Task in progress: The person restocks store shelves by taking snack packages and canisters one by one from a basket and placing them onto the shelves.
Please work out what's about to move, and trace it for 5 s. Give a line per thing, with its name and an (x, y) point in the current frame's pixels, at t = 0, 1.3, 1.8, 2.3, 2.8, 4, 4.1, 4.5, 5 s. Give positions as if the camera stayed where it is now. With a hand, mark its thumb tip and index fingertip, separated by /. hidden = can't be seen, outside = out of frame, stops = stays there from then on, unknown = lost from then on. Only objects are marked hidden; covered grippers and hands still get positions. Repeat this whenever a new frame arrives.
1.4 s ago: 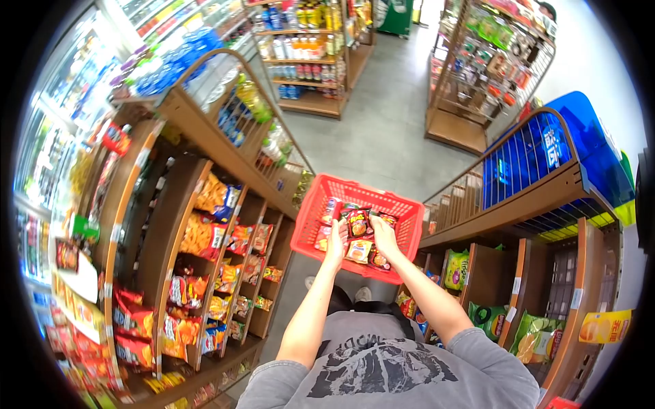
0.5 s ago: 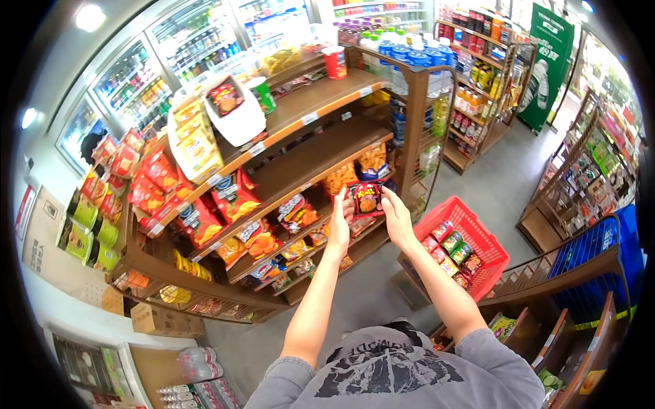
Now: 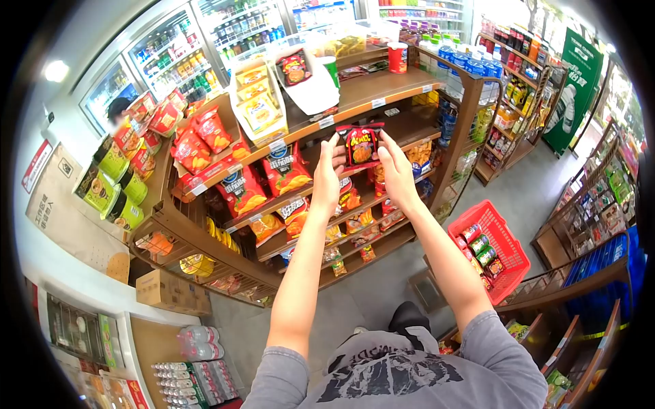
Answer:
black and red snack packet: (360, 145) (298, 75) stops
left hand: (322, 143)/(335, 136) (278, 58)/(280, 63) (281, 69)/(282, 73) (292, 87)/(296, 82) (300, 155)/(312, 142) (476, 212)/(481, 213) (486, 216)/(490, 218) (504, 225)/(505, 231) (498, 248)/(495, 260)
right hand: (382, 150)/(384, 134) (315, 59)/(312, 58) (312, 66)/(308, 64) (357, 70)/(342, 69) (401, 138)/(386, 133) (531, 242)/(523, 234) (535, 246)/(528, 239) (539, 267)/(532, 261) (511, 279)/(501, 282)

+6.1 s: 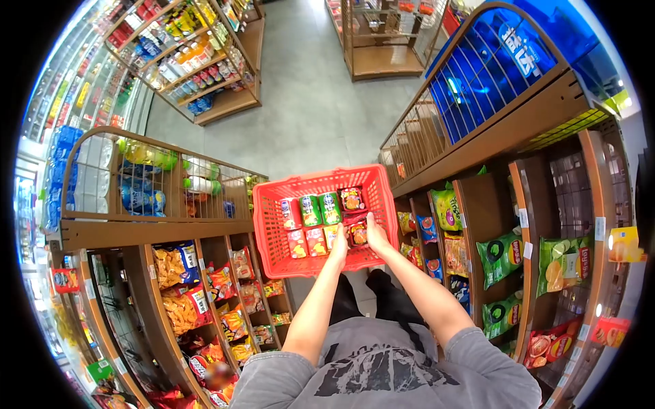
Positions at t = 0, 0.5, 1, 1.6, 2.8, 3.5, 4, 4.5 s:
black and red snack packet: (358, 233) (339, 236) (284, 271) (208, 364) outside outside stops
left hand: (339, 222)/(344, 227) (309, 244)/(320, 233) (256, 312)/(262, 284) outside/(196, 382) unknown
right hand: (371, 212)/(368, 222) (358, 218)/(350, 219) (296, 259)/(289, 250) (208, 373)/(198, 354) unknown

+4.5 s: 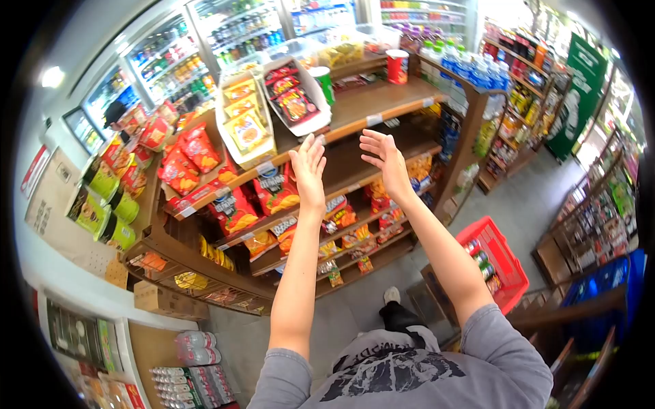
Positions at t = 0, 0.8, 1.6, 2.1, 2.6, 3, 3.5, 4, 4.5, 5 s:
black and red snack packet: (493, 285) (493, 285) (493, 285) (493, 285) (493, 285) (490, 286) (485, 283) (477, 272) (437, 254) (385, 235)
left hand: (289, 152)/(311, 136) (421, 201)/(439, 200) (495, 259)/(497, 270) (505, 261)/(502, 272) (502, 267)/(494, 275) (501, 266)/(493, 275) (494, 261)/(489, 271) (478, 253)/(477, 261) (427, 247)/(428, 247) (364, 235)/(367, 225)
right hand: (390, 136)/(366, 132) (526, 237)/(509, 226) (531, 312)/(521, 304) (518, 300)/(512, 295) (515, 287)/(507, 291) (509, 283)/(501, 288) (506, 286)/(500, 285) (501, 275)/(495, 272) (464, 254)/(457, 248) (409, 242)/(407, 224)

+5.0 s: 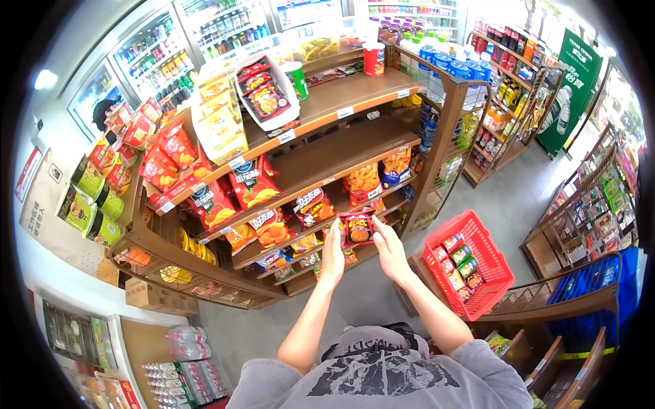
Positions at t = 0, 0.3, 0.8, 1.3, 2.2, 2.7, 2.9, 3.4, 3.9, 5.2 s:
black and red snack packet: (357, 228) (336, 202) (297, 141) (273, 104) (276, 111) stops
left hand: (332, 228)/(337, 218) (301, 207)/(311, 193) (247, 146)/(267, 132) (234, 100)/(248, 98) (236, 123)/(254, 119) (305, 169)/(327, 166) (348, 183)/(367, 184) (447, 223)/(454, 226) (476, 258)/(477, 267) (468, 265)/(456, 273)
right hand: (376, 235)/(376, 217) (351, 210)/(352, 191) (315, 142)/(312, 123) (288, 91)/(286, 84) (305, 101)/(296, 101) (390, 179)/(375, 172) (442, 204)/(426, 195) (520, 263)/(510, 253) (512, 301)/(504, 294) (479, 277)/(464, 279)

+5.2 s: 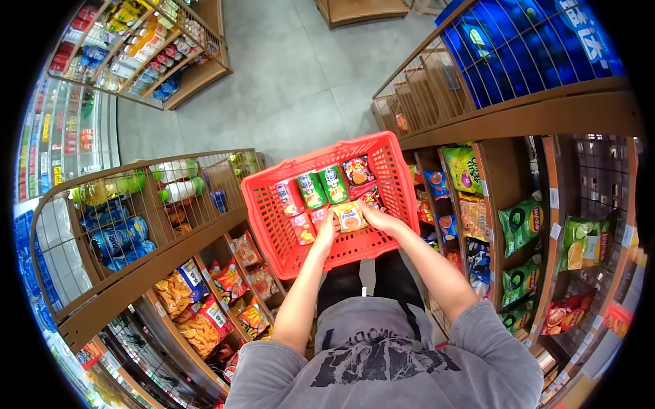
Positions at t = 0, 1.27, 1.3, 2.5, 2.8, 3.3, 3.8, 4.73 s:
yellow Enaak snack packet: (349, 217) (325, 286) (322, 291) outside outside outside outside outside
left hand: (330, 206)/(335, 212) (316, 303)/(307, 294) (313, 308)/(304, 299) outside outside outside outside outside
right hand: (358, 199)/(349, 209) (345, 287)/(331, 275) (341, 294)/(327, 281) outside outside outside outside outside

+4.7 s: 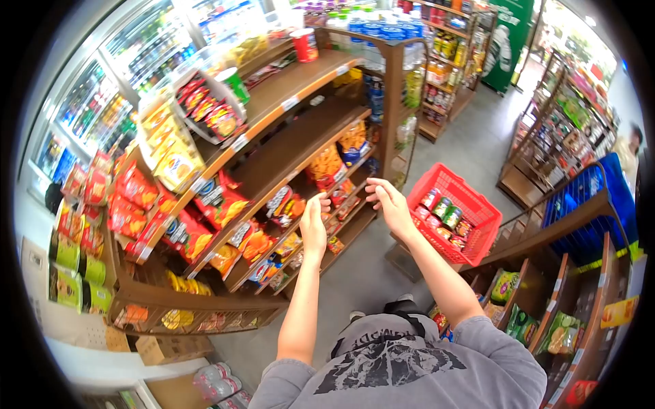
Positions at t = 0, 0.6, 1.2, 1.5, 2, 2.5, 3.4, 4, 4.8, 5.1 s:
black and red snack packet: (457, 243) (457, 243) (457, 243) (457, 243) (458, 243) (453, 248) (459, 214) (414, 188) (253, 139) (211, 96)
left hand: (314, 201)/(326, 195) (424, 194)/(428, 194) (457, 209)/(458, 211) (461, 215)/(462, 220) (458, 226)/(453, 233) (455, 229)/(451, 240) (454, 207)/(453, 206) (404, 190)/(400, 183) (212, 153)/(221, 136) (168, 110)/(184, 95)
right hand: (379, 188)/(370, 182) (482, 201)/(474, 196) (498, 229)/(492, 227) (490, 237)/(483, 238) (474, 236)/(469, 241) (472, 237)/(463, 242) (480, 211)/(475, 208) (436, 184)/(430, 178) (277, 131)/(270, 116) (239, 82)/(233, 71)

